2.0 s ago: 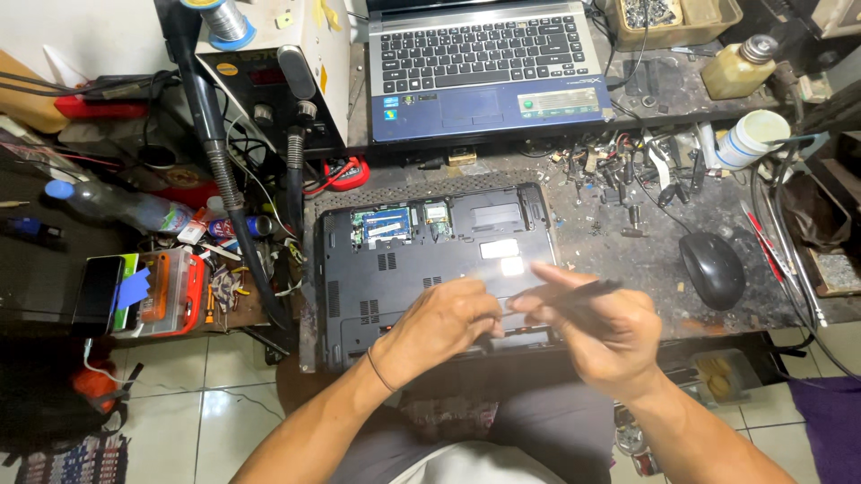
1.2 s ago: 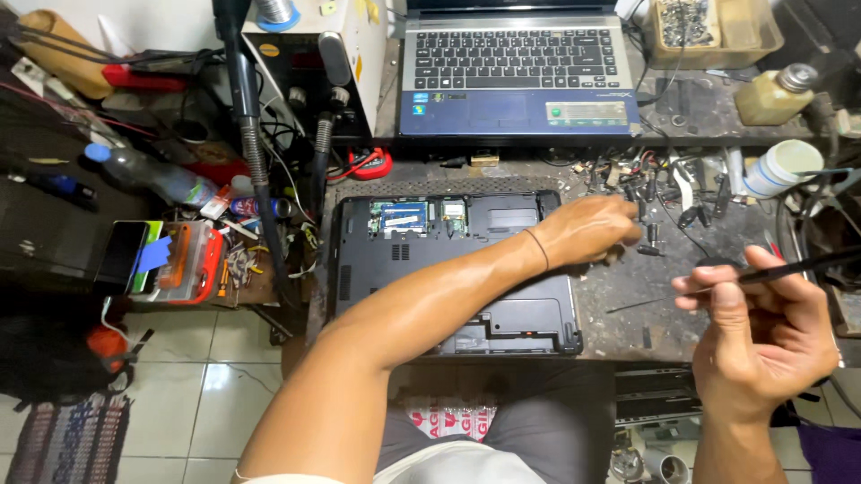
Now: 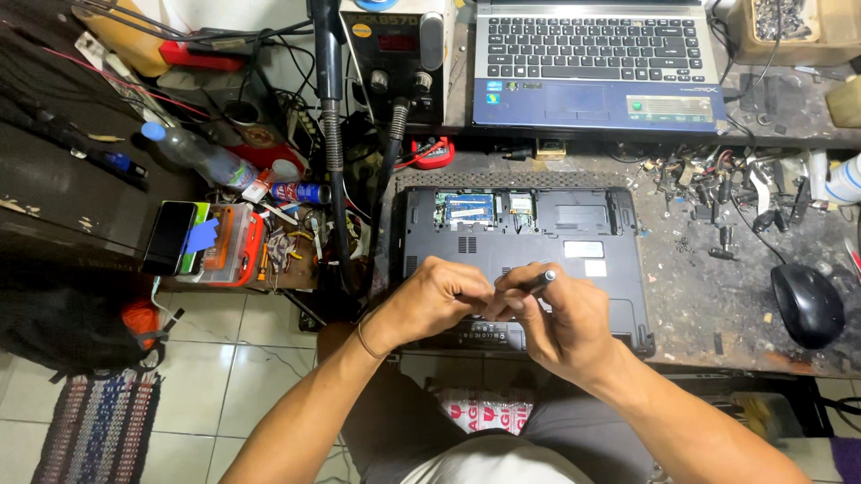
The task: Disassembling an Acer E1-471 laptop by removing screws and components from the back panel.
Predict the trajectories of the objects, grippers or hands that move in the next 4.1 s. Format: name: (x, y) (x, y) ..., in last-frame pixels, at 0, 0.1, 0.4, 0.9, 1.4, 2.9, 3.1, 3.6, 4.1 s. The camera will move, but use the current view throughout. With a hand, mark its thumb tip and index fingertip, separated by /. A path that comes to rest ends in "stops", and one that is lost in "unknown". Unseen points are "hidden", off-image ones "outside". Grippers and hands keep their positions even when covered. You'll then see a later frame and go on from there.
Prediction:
black-handled screwdriver: (527, 286) (526, 287) (521, 286) (507, 296) (503, 286) (437, 297) (426, 299) (424, 306) (431, 303)
left hand: (488, 309)/(504, 310) (488, 308)/(506, 309) (488, 306)/(498, 314) (504, 315)/(484, 316) (481, 330)/(482, 285) (426, 314)/(430, 320) (423, 307)/(425, 325) (427, 311)/(427, 325) (436, 310)/(422, 325)
right hand: (513, 293)/(502, 290) (509, 291)/(503, 290) (496, 300)/(509, 292) (478, 339)/(480, 296) (490, 307)/(481, 279) (415, 309)/(428, 302) (411, 316)/(429, 308) (405, 329)/(408, 319) (408, 327)/(415, 318)

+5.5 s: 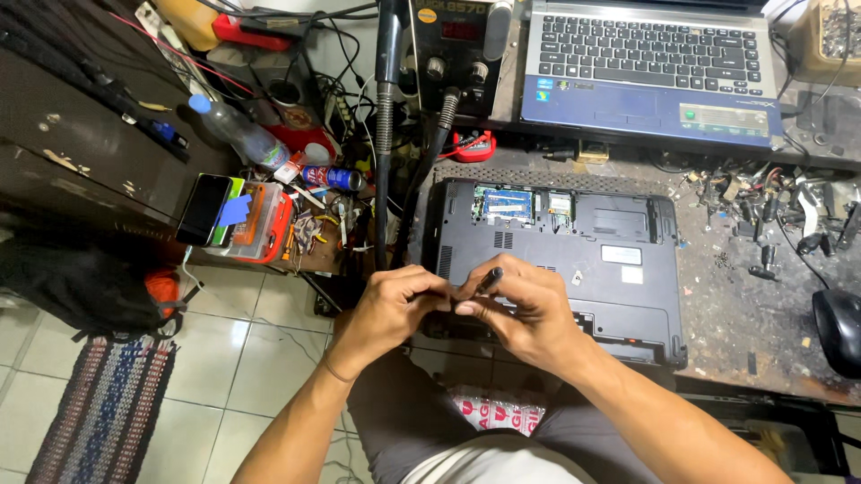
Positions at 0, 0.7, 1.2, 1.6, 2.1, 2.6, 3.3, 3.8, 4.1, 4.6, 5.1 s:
black-handled screwdriver: (484, 284) (674, 301) outside outside (521, 285) (439, 289) (424, 295) (422, 288) (424, 289) (430, 273) (441, 294)
left hand: (452, 299)/(457, 298) (536, 276)/(545, 276) (751, 266)/(721, 275) (688, 242)/(756, 260) (467, 317)/(478, 306) (431, 306)/(432, 316) (439, 310)/(447, 310) (436, 313)/(430, 311) (440, 313)/(426, 314) (435, 325)/(430, 291) (434, 322)/(436, 318)
right hand: (458, 300)/(461, 297) (623, 314)/(627, 300) outside outside (497, 295)/(474, 276) (421, 298)/(410, 295) (419, 309)/(410, 316) (414, 308)/(407, 303) (407, 314)/(429, 310) (421, 298)/(409, 263) (427, 314)/(422, 312)

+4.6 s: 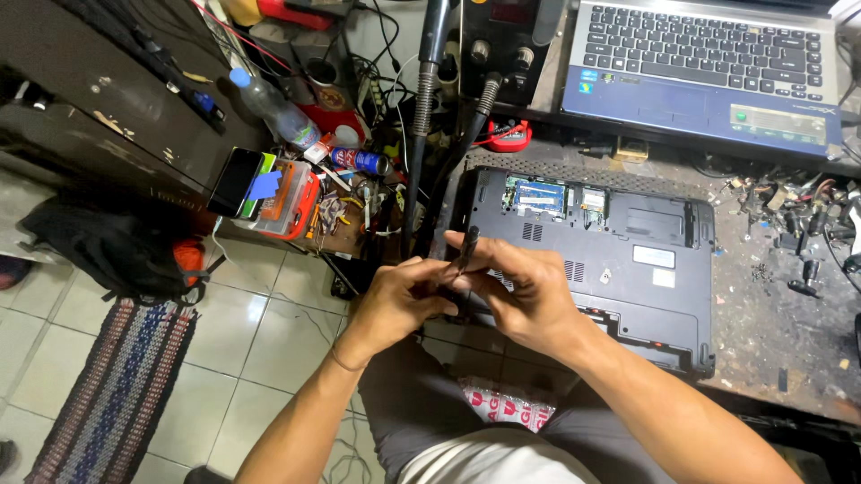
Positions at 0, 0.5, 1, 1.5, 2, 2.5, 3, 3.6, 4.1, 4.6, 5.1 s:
black-handled screwdriver: (465, 253) (474, 274) (468, 285) (459, 288) (453, 289) (460, 290) (443, 293) (454, 289) (459, 274) (480, 276) (535, 300)
left hand: (462, 308)/(459, 274) (461, 305)/(464, 300) (457, 301)/(460, 311) (452, 299)/(440, 314) (462, 303)/(434, 309) (454, 300)/(452, 321) (457, 303)/(430, 311) (462, 308)/(441, 313) (447, 311)/(446, 305) (464, 312)/(459, 306) (483, 312)/(493, 313)
right hand: (454, 277)/(446, 240) (458, 293)/(454, 291) (449, 298)/(458, 288) (463, 291)/(438, 289) (448, 306)/(439, 291) (438, 310)/(448, 297) (430, 309)/(442, 301) (431, 314)/(450, 306) (444, 297)/(454, 299) (462, 292)/(455, 278) (519, 309)/(509, 302)

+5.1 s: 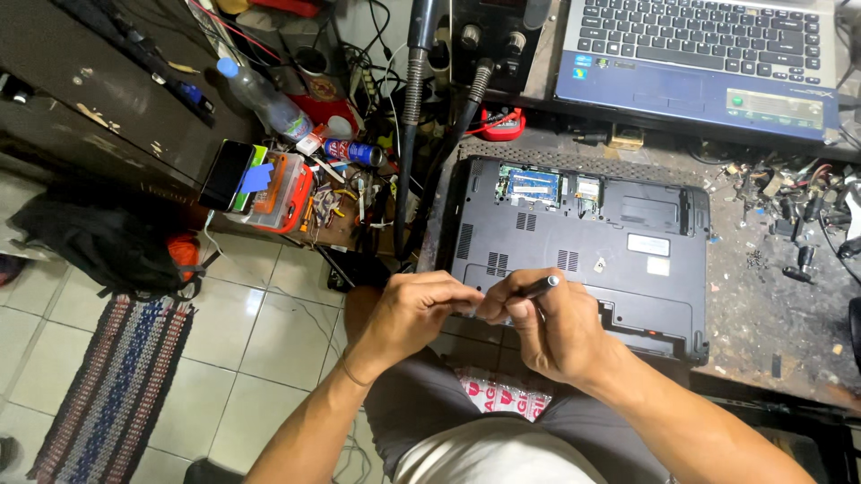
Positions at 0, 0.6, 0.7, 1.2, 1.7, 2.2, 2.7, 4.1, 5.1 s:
black-handled screwdriver: (525, 290) (513, 296) (512, 296) (504, 304) (510, 294) (496, 299) (480, 289) (660, 318) (645, 333)
left hand: (475, 303)/(485, 304) (480, 304)/(484, 312) (477, 302)/(483, 311) (471, 309)/(477, 318) (480, 305)/(479, 309) (475, 300)/(463, 316) (480, 305)/(472, 313) (527, 314)/(533, 319) (573, 328)/(579, 330)
right hand: (509, 300)/(499, 293) (495, 306)/(489, 297) (493, 305)/(489, 299) (475, 323)/(482, 315) (468, 323)/(478, 305) (486, 310)/(474, 329) (469, 305)/(477, 302) (657, 322)/(608, 301) (612, 326)/(613, 329)

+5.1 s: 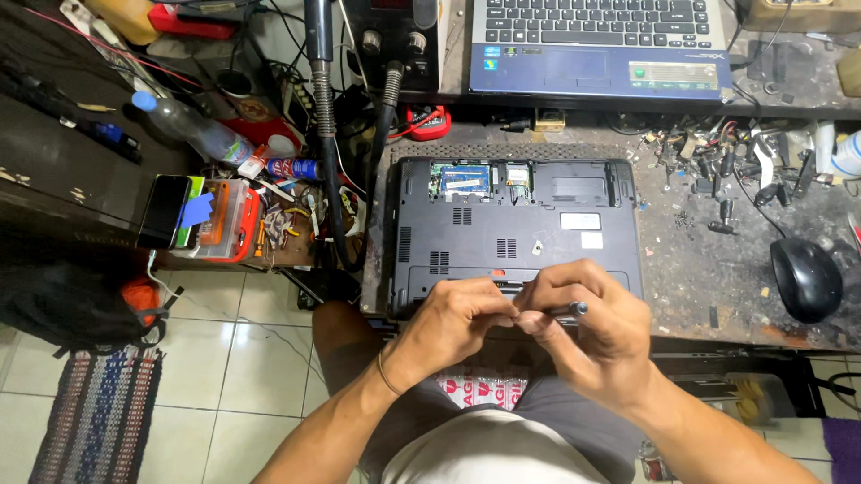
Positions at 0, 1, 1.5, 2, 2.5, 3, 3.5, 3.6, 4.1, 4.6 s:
black-handled screwdriver: (561, 312) (553, 320) (545, 305) (549, 320) (542, 310) (576, 297) (741, 307) (734, 312) (721, 320) outside
left hand: (513, 315)/(518, 317) (510, 317)/(512, 328) (501, 310)/(510, 324) (510, 315)/(522, 322) (510, 312)/(509, 326) (502, 324)/(516, 310) (553, 311)/(599, 311) (617, 317)/(631, 319) (633, 328)/(645, 328) (615, 264)/(642, 274)
right hand: (529, 310)/(534, 313) (522, 340)/(520, 329) (509, 321)/(508, 315) (513, 333)/(512, 323) (506, 326)/(511, 319) (546, 309)/(544, 269) (739, 312)/(698, 282) (721, 315)/(686, 290) (697, 317)/(675, 308) outside

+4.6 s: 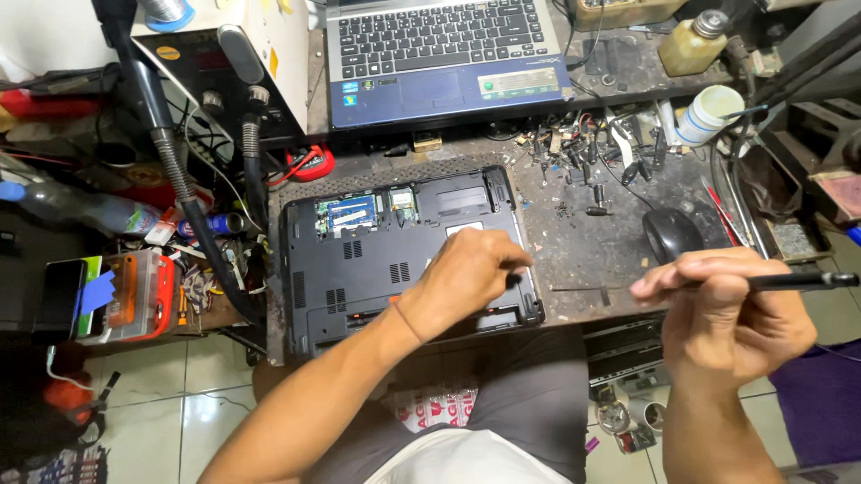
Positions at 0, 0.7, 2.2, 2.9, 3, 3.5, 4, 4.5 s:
black-handled screwdriver: (727, 285) (753, 287) (545, 268) (580, 277) (585, 278) (585, 284) (586, 285) (596, 266)
black Acer laptop with exposed memory: (406, 265) (406, 265) (403, 263) (438, 266) (437, 267) (441, 266) stops
left hand: (498, 267)/(522, 272) (572, 207)/(566, 222) (315, 280)/(273, 242) (350, 282)/(306, 241) (347, 284)/(307, 242) (349, 291)/(303, 246) (344, 298)/(292, 253) (341, 300)/(298, 255)
right hand: (723, 283)/(693, 276) (764, 268)/(729, 275) (520, 260)/(517, 242) (543, 258)/(556, 242) (541, 257)/(556, 238) (547, 268)/(561, 240) (547, 269)/(561, 239) (555, 242)/(562, 247)

